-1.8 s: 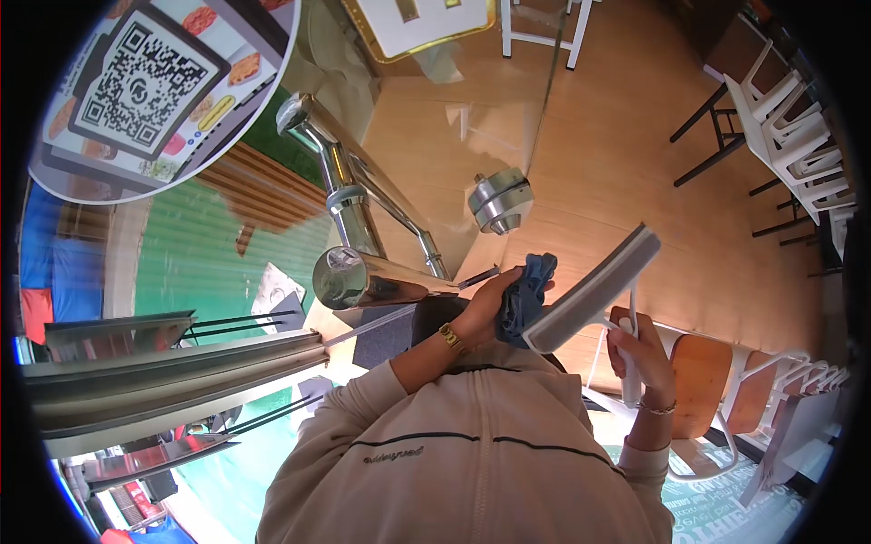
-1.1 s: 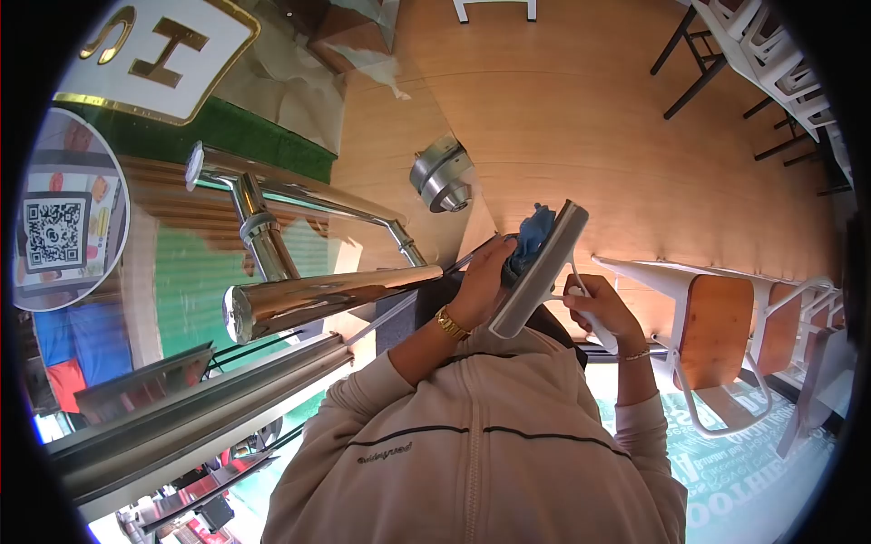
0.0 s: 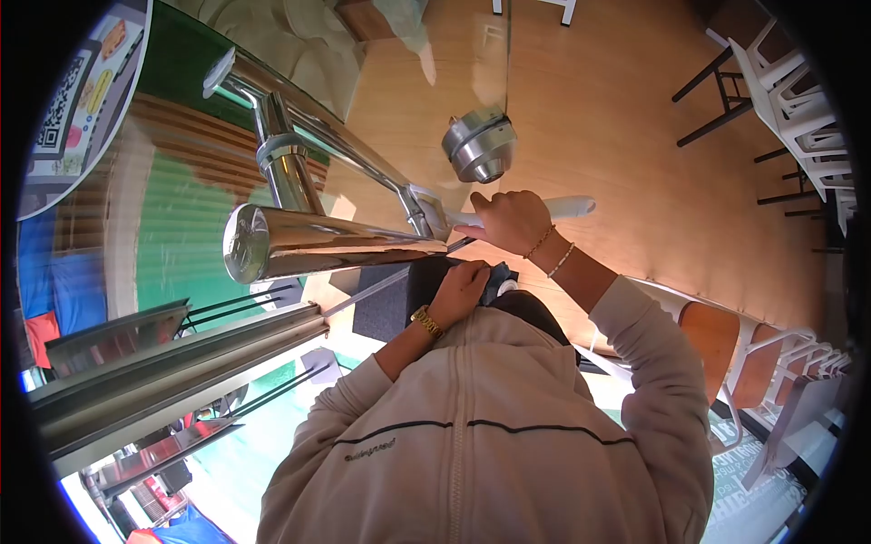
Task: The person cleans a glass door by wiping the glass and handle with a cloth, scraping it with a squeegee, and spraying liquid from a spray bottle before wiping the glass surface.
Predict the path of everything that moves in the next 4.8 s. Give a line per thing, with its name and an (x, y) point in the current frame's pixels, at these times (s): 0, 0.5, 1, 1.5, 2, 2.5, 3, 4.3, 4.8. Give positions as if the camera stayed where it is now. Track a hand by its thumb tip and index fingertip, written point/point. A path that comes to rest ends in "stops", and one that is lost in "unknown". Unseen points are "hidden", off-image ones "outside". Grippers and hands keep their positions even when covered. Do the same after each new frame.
white and gray squeegee: (456, 215) (456, 204) (456, 215) (463, 210) (559, 152) (580, 235) (581, 230) (462, 211) (486, 195)
blue cloth: (498, 279) (485, 275) (495, 276) (497, 276) (488, 272) (511, 223) (532, 245) (485, 279) (490, 261)
left hand: (486, 270)/(479, 280) (472, 264)/(468, 272) (486, 266)/(481, 273) (485, 264)/(479, 271) (472, 257)/(469, 269) (493, 199)/(516, 199) (527, 218)/(537, 229) (482, 232)/(490, 234) (486, 238)/(494, 242)
right hand: (464, 230)/(488, 211) (464, 222)/(493, 206) (463, 230)/(493, 217) (466, 225)/(497, 223) (542, 171)/(562, 190) (595, 237)/(600, 273) (594, 230)/(601, 263) (467, 224)/(484, 223) (496, 208)/(513, 209)

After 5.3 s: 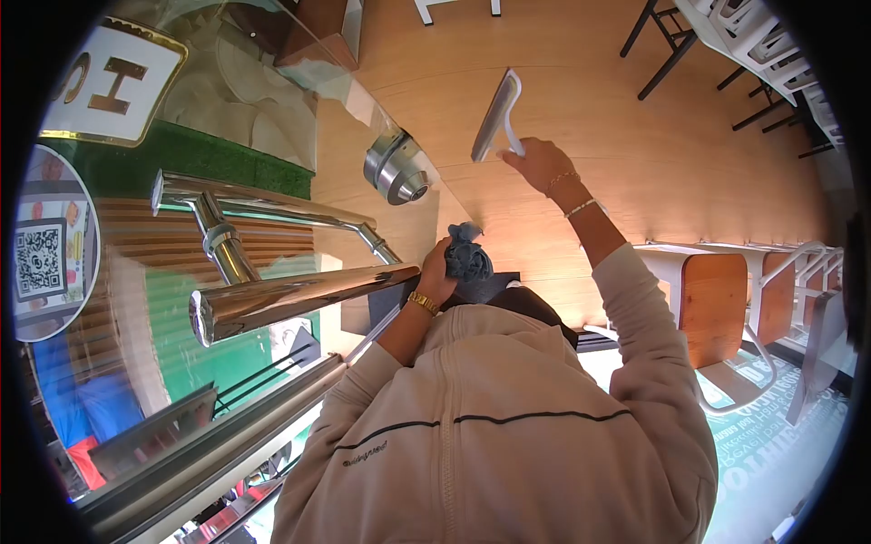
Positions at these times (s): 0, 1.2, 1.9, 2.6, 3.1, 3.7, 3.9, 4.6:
white and gray squeegee: (505, 124) (452, 241) (537, 121) (520, 250) (530, 200) (304, 344) (296, 315) (473, 279)
blue cloth: (467, 257) (477, 284) (475, 266) (493, 219) (470, 268) (458, 299) (418, 344) (350, 380)
left hand: (450, 237)/(465, 237) (467, 276)/(466, 260) (454, 245)/(469, 245) (482, 200)/(495, 200) (454, 238)/(469, 242) (453, 277)/(457, 279) (413, 328)/(416, 325) (336, 365)/(348, 367)
right hand: (501, 152)/(526, 161) (477, 256)/(480, 242) (536, 146)/(549, 150) (534, 246)/(554, 266) (546, 235)/(555, 228) (347, 388)/(357, 365) (329, 360)/(344, 335) (480, 308)/(491, 281)

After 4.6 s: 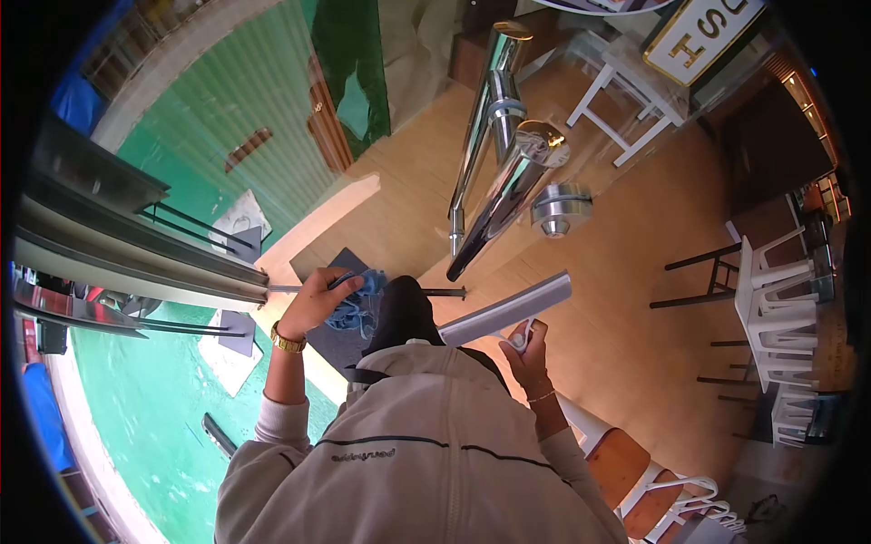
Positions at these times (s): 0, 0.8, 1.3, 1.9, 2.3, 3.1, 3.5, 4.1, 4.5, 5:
white and gray squeegee: (510, 316) (479, 316) (440, 343) (419, 381) (578, 298) (538, 316) (538, 325) (580, 248) (512, 270) (486, 308)
blue cloth: (354, 302) (380, 288) (439, 287) (359, 269) (321, 298) (345, 257) (439, 303) (250, 248) (265, 237) (357, 245)
left hand: (362, 279)/(359, 291) (367, 256)/(377, 264) (424, 316)/(433, 288) (328, 288)/(355, 269) (257, 283)/(312, 239) (288, 226)/(333, 193) (405, 322)/(432, 300) (188, 227)/(230, 197) (209, 212)/(247, 184) (351, 219)/(376, 213)
right hand: (498, 340)/(519, 327) (481, 339)/(496, 326) (448, 395)/(463, 356) (456, 429)/(471, 381) (543, 340)/(602, 308) (521, 343)/(535, 332) (519, 370)/(573, 315) (544, 293)/(573, 290) (487, 300)/(510, 279) (472, 344)/(481, 315)

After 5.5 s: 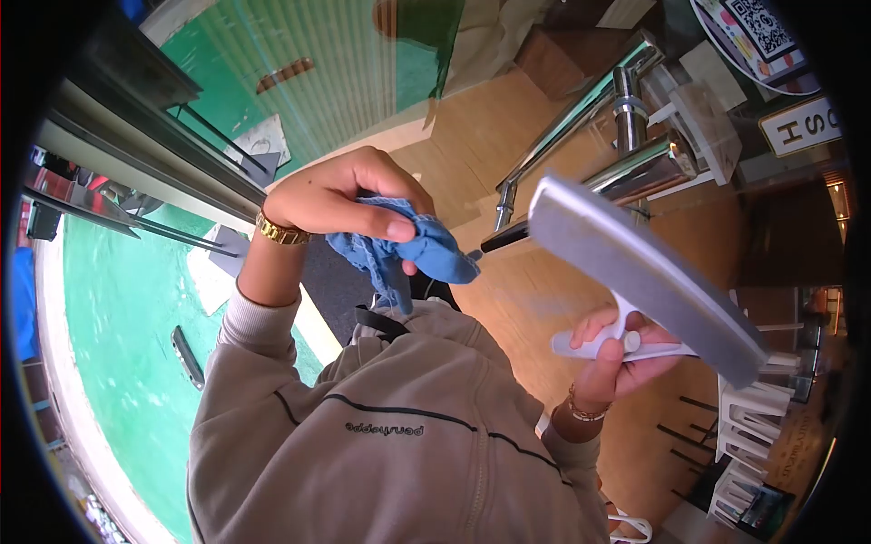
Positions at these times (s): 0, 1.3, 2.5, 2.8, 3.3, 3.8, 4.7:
white and gray squeegee: (637, 295) (561, 259) (513, 280) (518, 267) (547, 291) (636, 370) (758, 280)
blue cloth: (406, 250) (352, 188) (376, 206) (390, 206) (373, 204) (420, 225) (446, 266)
left hand: (408, 236)/(406, 252) (337, 157)/(364, 171) (361, 166)/(385, 185) (377, 169)/(400, 185) (363, 166)/(385, 182) (414, 192)/(451, 209) (435, 276)/(447, 271)
right hand: (606, 338)/(646, 317) (515, 277)/(530, 289) (498, 299)/(508, 298) (492, 288)/(507, 282) (529, 314)/(542, 311) (601, 396)/(616, 371) (725, 308)/(737, 302)

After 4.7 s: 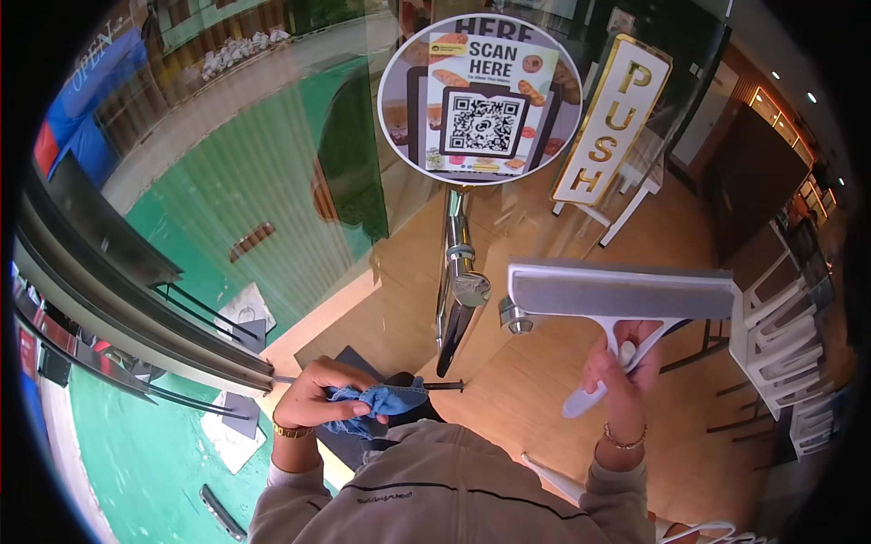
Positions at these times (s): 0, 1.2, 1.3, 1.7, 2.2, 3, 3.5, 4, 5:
white and gray squeegee: (623, 313) (546, 281) (543, 288) (597, 285) (567, 278) (613, 305) (504, 196) (424, 275) (421, 270)
blue cloth: (372, 405) (388, 376) (388, 374) (386, 374) (385, 372) (380, 374) (341, 393) (336, 396) (341, 385)
left hand: (366, 413)/(374, 408) (374, 382)/(386, 377) (374, 383)/(384, 377) (374, 383)/(386, 375) (374, 380)/(383, 372) (374, 380)/(386, 372) (345, 400)/(357, 384) (337, 404)/(350, 388) (339, 394)/(348, 384)
right hand: (594, 355)/(611, 341) (552, 304)/(553, 313) (548, 311)/(548, 317) (612, 318)/(595, 293) (573, 305)/(573, 309) (599, 344)/(613, 322) (545, 276)/(549, 225) (442, 330)/(437, 272) (418, 302)/(436, 269)

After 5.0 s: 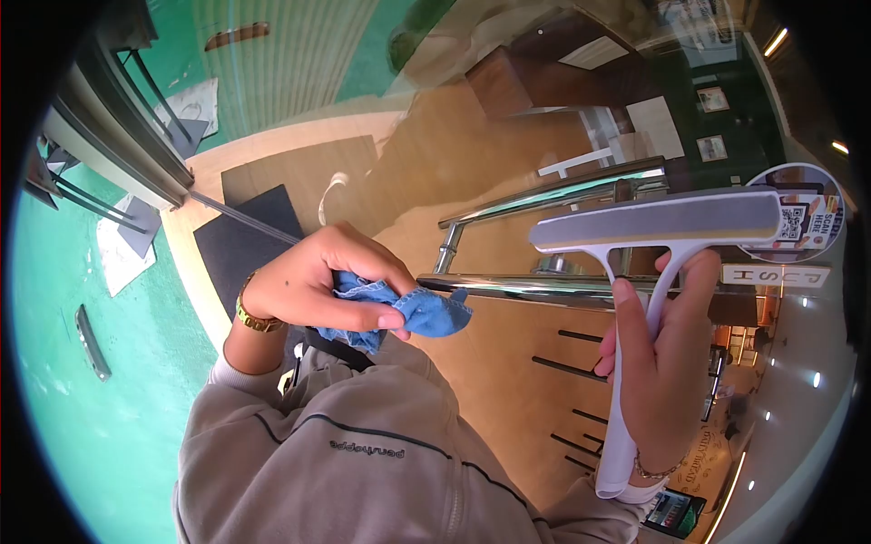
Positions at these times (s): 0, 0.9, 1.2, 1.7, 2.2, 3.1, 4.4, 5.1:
white and gray squeegee: (651, 252) (518, 418) (570, 392) (639, 448) (380, 359) (358, 292) hidden (382, 293)
blue cloth: (397, 310) (476, 356) (580, 373) (289, 305) (239, 354) (272, 463) hidden (268, 421)
clear spray bottle: hidden hidden hidden hidden hidden (280, 423) (280, 423) (263, 411)
left hand: (392, 326)/(409, 311) (471, 374)/(495, 352) (575, 414)/(600, 372) (317, 276)/(306, 276) (255, 337)/(243, 337) (265, 459)/(261, 454) unknown
right hand: (628, 284)/(662, 264) (496, 456)/(513, 419) (536, 443)/(563, 434) (650, 460)/(659, 438) (382, 376)/(400, 370) (371, 322)/(374, 321) unknown

